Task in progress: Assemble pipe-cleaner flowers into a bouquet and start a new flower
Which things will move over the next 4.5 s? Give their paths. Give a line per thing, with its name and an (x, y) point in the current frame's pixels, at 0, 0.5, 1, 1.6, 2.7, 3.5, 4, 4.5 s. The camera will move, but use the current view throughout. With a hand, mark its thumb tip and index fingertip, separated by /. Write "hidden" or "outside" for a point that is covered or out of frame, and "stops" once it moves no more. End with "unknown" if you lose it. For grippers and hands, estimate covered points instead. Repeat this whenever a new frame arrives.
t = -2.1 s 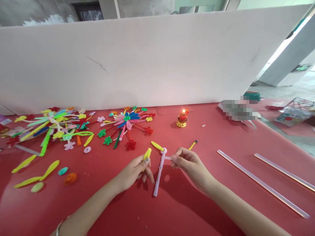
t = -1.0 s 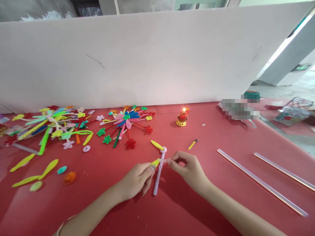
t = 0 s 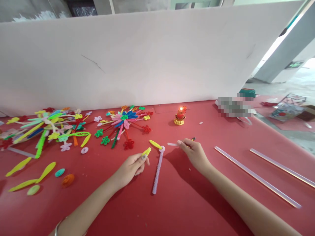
purple pipe-cleaner flower stem: (158, 170) (158, 170) (158, 170) (158, 170) (158, 170) (164, 168) stops
yellow pipe-cleaner petal: (146, 153) (131, 145) (135, 146) (135, 146) (147, 155) (150, 153) stops
short clear glue stick: (174, 145) (197, 128) (199, 127) (199, 132) stops
left hand: (147, 154)/(147, 166) (133, 146)/(133, 148) (137, 148)/(137, 152) (139, 149)/(138, 152) (147, 157)/(148, 149) (149, 158)/(156, 152) stops
right hand: (178, 141)/(183, 151) (199, 128)/(197, 133) (201, 128)/(198, 132) (198, 134)/(198, 137) (158, 172)/(156, 170) (165, 167)/(160, 169) (166, 167)/(157, 163) (164, 167)/(157, 156)

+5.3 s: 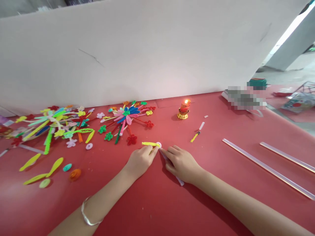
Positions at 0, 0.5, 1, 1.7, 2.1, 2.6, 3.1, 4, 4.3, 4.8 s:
left hand: (152, 152)/(159, 145) (151, 152)/(158, 145) (151, 152)/(158, 145) (151, 151)/(158, 145) (152, 152)/(158, 145) (152, 152)/(158, 146) (152, 152)/(159, 145) (155, 152)/(159, 146) (157, 154)/(159, 147) (158, 154)/(160, 147)

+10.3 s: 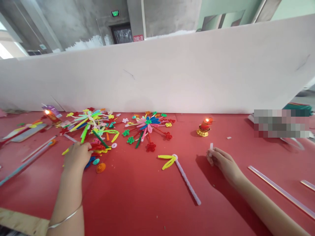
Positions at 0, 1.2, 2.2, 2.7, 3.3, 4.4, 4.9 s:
short clear glue stick: (211, 148) (214, 122) (215, 123) (213, 122) (215, 124) (215, 123) (203, 139)
red pipe-cleaner petal: (92, 149) (152, 156) (152, 158) (152, 158) (153, 157) (152, 157) (160, 158)
left hand: (92, 150)/(90, 149) (154, 155)/(150, 156) (155, 157)/(152, 157) (156, 157)/(152, 158) (157, 156)/(152, 157) (155, 157)/(152, 158) (163, 159)/(160, 161)
right hand: (209, 149)/(210, 157) (218, 125)/(217, 127) (216, 124)/(218, 126) (217, 124)/(220, 127) (215, 125)/(218, 127) (216, 125)/(219, 127) (206, 140)/(203, 139)

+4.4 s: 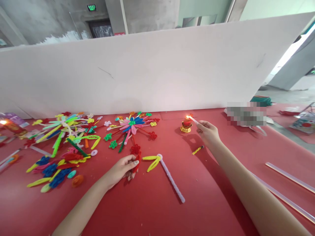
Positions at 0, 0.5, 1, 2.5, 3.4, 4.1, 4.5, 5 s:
purple pipe-cleaner flower stem: (171, 178) (171, 178) (171, 178) (171, 178) (171, 176) (175, 170) stops
yellow pipe-cleaner petal: (153, 165) (153, 165) (153, 165) (153, 165) (155, 165) (162, 174) (162, 174) (162, 176)
short clear glue stick: (195, 121) (182, 139) (171, 169) (173, 176) (167, 180) (174, 174) stops
red pipe-cleaner petal: (136, 163) (144, 162) (161, 172) (163, 178) (145, 161) (151, 164) (155, 163) (156, 164)
left hand: (139, 162)/(136, 164) (146, 163)/(144, 166) (165, 174)/(162, 179) (166, 180)/(162, 188) (144, 162)/(147, 160) (145, 164)/(151, 161) (149, 165)/(154, 161) (150, 169)/(157, 163)
right hand: (196, 123)/(199, 124) (186, 139)/(184, 138) (179, 170)/(174, 170) (176, 175)/(183, 187) (171, 179)/(169, 182) (177, 173)/(176, 179) stops

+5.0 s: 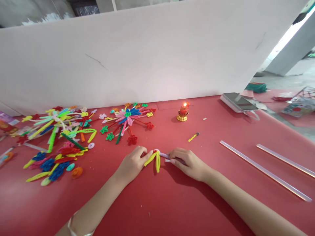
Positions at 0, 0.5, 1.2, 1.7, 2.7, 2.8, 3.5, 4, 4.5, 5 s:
red pipe-cleaner petal: (152, 153) (152, 152) (153, 152) (154, 152) (153, 151) (153, 151) (148, 154) (150, 154) (146, 156) (146, 156)
left hand: (147, 157)/(154, 152) (149, 157)/(153, 154) (151, 157)/(153, 156) (150, 157)/(154, 154) (144, 157)/(153, 150) (143, 158)/(152, 151) (143, 161)/(158, 150) (143, 162)/(152, 146) (139, 149)/(137, 156) (117, 139)/(115, 145)

